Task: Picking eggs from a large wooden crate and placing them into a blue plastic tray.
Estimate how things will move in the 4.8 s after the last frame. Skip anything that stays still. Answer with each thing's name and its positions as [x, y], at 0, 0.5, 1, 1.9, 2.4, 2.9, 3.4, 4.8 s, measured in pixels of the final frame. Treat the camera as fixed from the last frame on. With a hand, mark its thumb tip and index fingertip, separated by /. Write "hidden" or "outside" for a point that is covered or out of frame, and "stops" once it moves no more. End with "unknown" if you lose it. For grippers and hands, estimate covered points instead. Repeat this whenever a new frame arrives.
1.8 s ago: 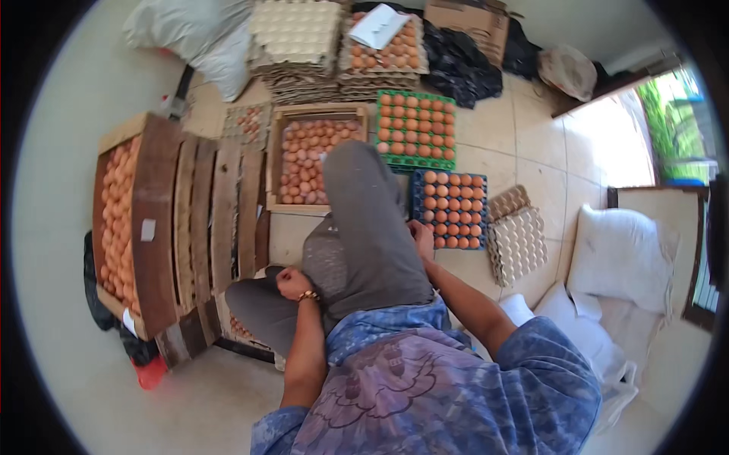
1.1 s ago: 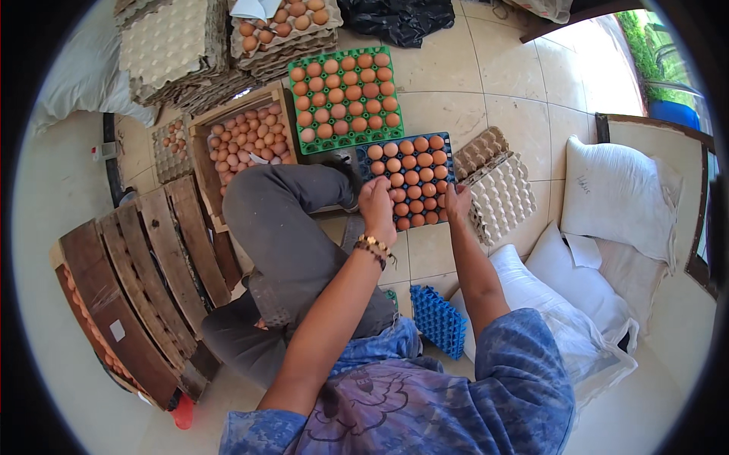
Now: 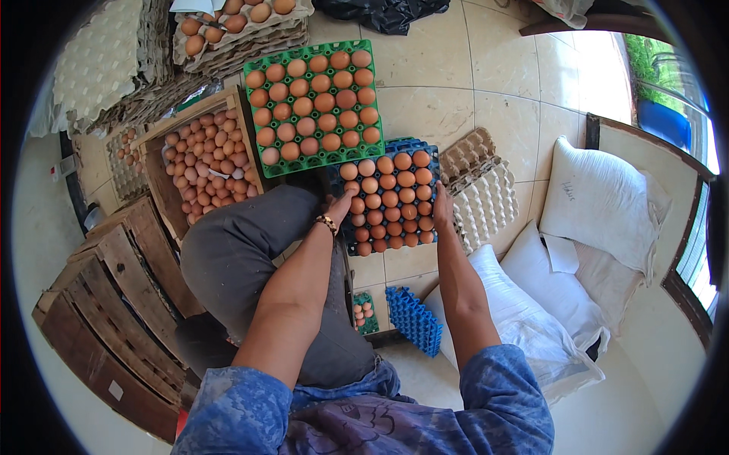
blue plastic egg tray: [387, 201] [406, 212] [441, 217] [196, 399] [230, 387] [239, 383] [243, 369] [239, 379]
brown egg: [421, 158] [441, 167] [503, 176] [122, 415] [169, 393] [173, 382] [177, 382] [70, 372]
brown egg: [403, 160] [423, 170] [482, 174] [121, 409] [175, 396] [181, 389] [184, 386] [186, 400]
brown egg: [406, 179] [425, 188] [478, 198] [158, 433] [196, 406] [201, 396] [204, 386] [204, 402]
brown egg: [424, 175] [443, 186] [500, 197] [158, 427] [188, 393] [193, 381] [198, 374] [200, 391]
brown egg: [424, 192] [443, 203] [495, 218] [198, 445] [211, 402] [215, 388] [221, 374] [221, 392]
brown egg: [407, 196] [426, 206] [473, 220] [193, 449] [216, 413] [220, 402] [225, 386] [224, 403]
brown egg: [425, 208] [444, 219] [488, 239] outside [234, 413] [237, 398] [245, 377] [243, 397]
brown egg: [385, 165] [405, 174] [458, 174] [125, 408] [183, 402] [190, 398] [192, 393] [193, 404]
brown egg: [387, 182] [406, 192] [455, 198] [156, 428] [201, 410] [207, 404] [210, 392] [210, 406]
left hand: [353, 186]/[336, 194] [369, 192]/[357, 199] [395, 200]/[397, 199] [163, 431]/[161, 416] [222, 421]/[221, 405] [228, 421]/[225, 405] [230, 415]/[227, 398] [226, 417]/[232, 404]
right hand: [439, 181]/[432, 188] [457, 189]/[450, 204] [508, 207]/[494, 213] [193, 420]/[185, 367] [201, 382]/[213, 370] [206, 364]/[215, 348] [191, 368]/[206, 352] [75, 378]/[62, 370]

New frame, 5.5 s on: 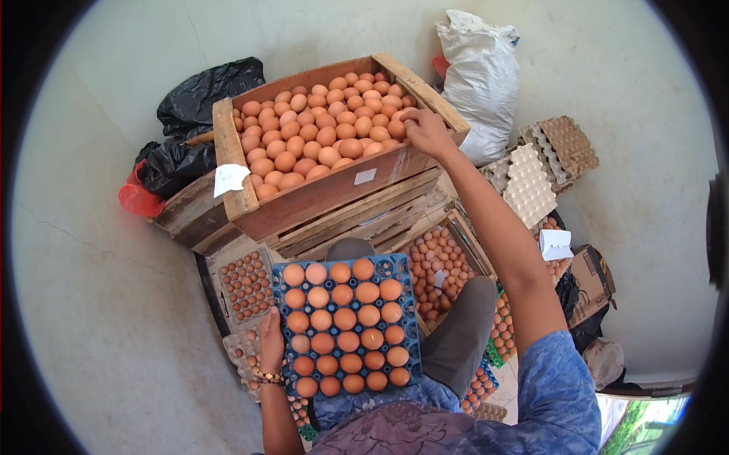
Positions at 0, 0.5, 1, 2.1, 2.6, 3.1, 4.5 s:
brown egg: [363, 270] [366, 267] [364, 267] [400, 110] hidden hidden hidden
right hand: [406, 124]/[403, 117] [376, 267]/[364, 250] [376, 266]/[360, 252] [387, 111]/[394, 101] [363, 138]/[358, 122] [347, 230]/[337, 218] [381, 280]/[371, 267]

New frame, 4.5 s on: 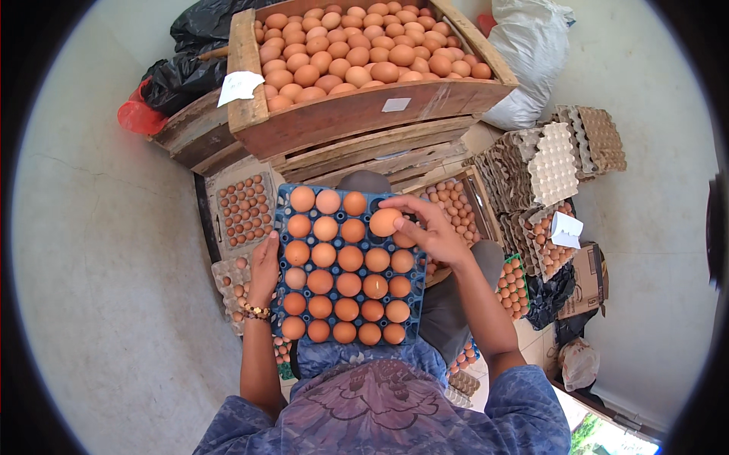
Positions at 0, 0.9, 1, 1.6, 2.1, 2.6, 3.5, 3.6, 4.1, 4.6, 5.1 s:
brown egg: [385, 222] [350, 73] [346, 73] [343, 75] [366, 42] hidden hidden hidden hidden hidden hidden
left hand: [274, 233]/[286, 240] [276, 235]/[288, 246] [278, 235]/[289, 247] [275, 235]/[287, 248] [274, 238]/[286, 241] [276, 237]/[280, 257] [277, 239]/[285, 257] [278, 240]/[288, 253] [274, 240]/[285, 254] [274, 231]/[283, 246] [270, 236]/[279, 250]
right hand: [396, 225]/[386, 208] [348, 78]/[348, 51] [347, 86]/[345, 65] [340, 88]/[338, 68] [362, 55]/[364, 34] [459, 49]/[453, 42] [455, 46]/[459, 48] [455, 46]/[460, 49] [497, 78]/[490, 69] [427, 259]/[435, 232] [408, 238]/[423, 224]

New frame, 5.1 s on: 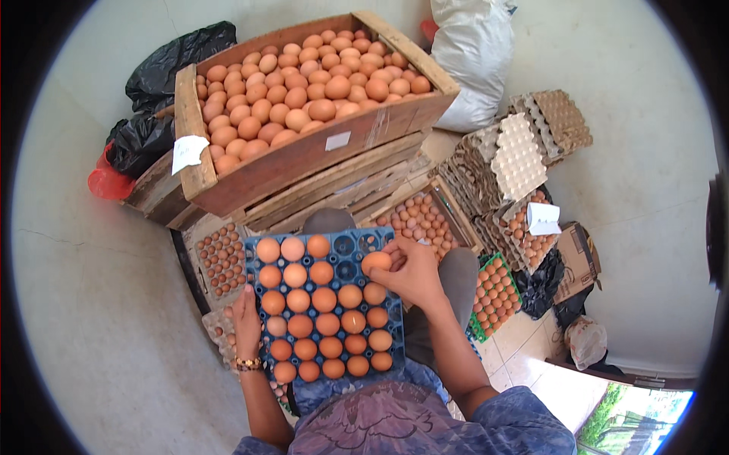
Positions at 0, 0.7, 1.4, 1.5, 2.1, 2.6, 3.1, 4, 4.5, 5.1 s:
brown egg: [376, 263] [377, 45] hidden hidden hidden hidden hidden hidden hidden hidden
brown egg: [375, 292] [381, 295] [380, 294] [381, 293] [380, 293] [382, 295] [379, 290] [417, 211] [368, 35] hidden
right hand: [376, 266]/[390, 250] [380, 53]/[378, 38] [382, 49]/[384, 48] [383, 50]/[386, 50] [394, 51]/[393, 48] [434, 75]/[432, 64] [397, 286]/[392, 263] [434, 193]/[407, 184] [370, 41]/[367, 20] [371, 40]/[372, 38]

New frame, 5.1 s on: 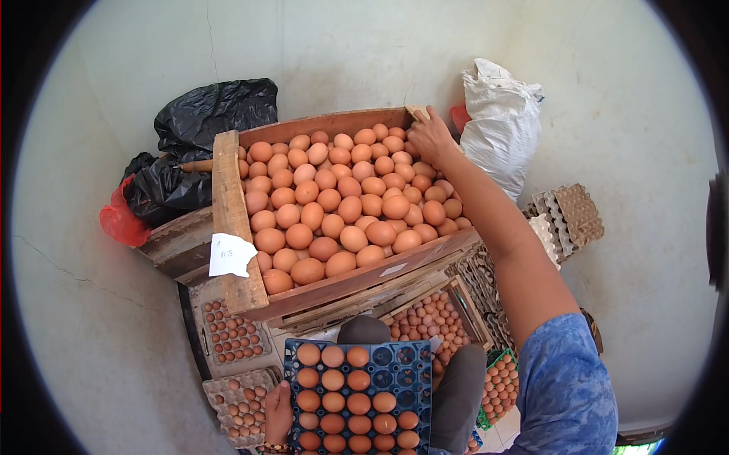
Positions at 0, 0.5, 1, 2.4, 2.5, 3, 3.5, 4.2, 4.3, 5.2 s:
brown egg: [384, 402] [386, 402] [387, 404] [410, 124] [399, 124] hidden hidden hidden hidden hidden
brown egg: [408, 420] [410, 419] [413, 418] [410, 418] [410, 418] [411, 418] [413, 416] [408, 414] [412, 422] [393, 368]
left hand: [284, 381]/[290, 398] [280, 384]/[286, 400] [282, 385]/[288, 400] [286, 382]/[295, 394] [286, 385]/[293, 393] [290, 393]/[288, 384] [290, 387]/[295, 387] [282, 386]/[292, 382] stops
right hand: [418, 143]/[420, 140] [418, 151]/[412, 140] [403, 415]/[391, 397] [413, 134]/[410, 116] [404, 131]/[399, 117] [406, 127]/[406, 127] [419, 155]/[404, 131] [425, 415]/[421, 398] [422, 426]/[416, 408] [395, 378]/[401, 361]

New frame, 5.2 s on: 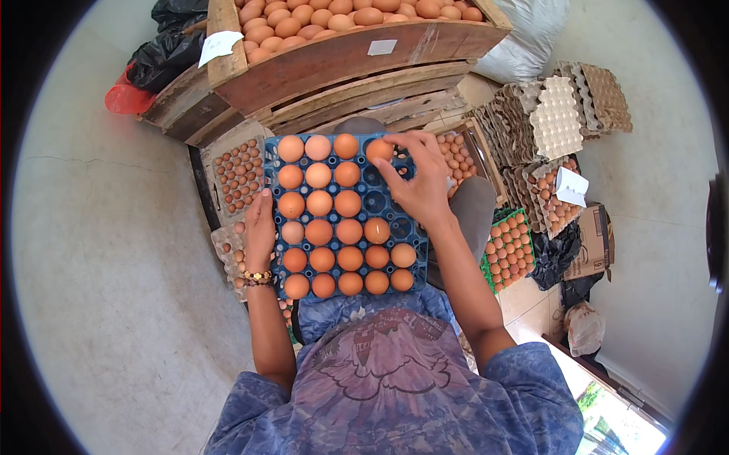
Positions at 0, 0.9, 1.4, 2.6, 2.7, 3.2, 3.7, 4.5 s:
brown egg: [345, 146] [365, 125] [399, 147] [396, 152] [401, 153] [399, 156] [396, 151] [401, 149]
brown egg: [346, 174] [345, 175] [346, 173] [428, 36] outside outside outside hidden
left hand: [266, 190]/[278, 194] [265, 190]/[278, 195] [267, 191]/[277, 188] [264, 194]/[275, 208] [267, 193]/[277, 209] [270, 195]/[282, 207] [266, 195]/[279, 204] [264, 191]/[277, 195]
right hand: [382, 165]/[389, 143] [372, 130]/[365, 113] [402, 154]/[402, 135] [437, 18]/[419, 20] outside outside outside [408, 250]/[405, 224]

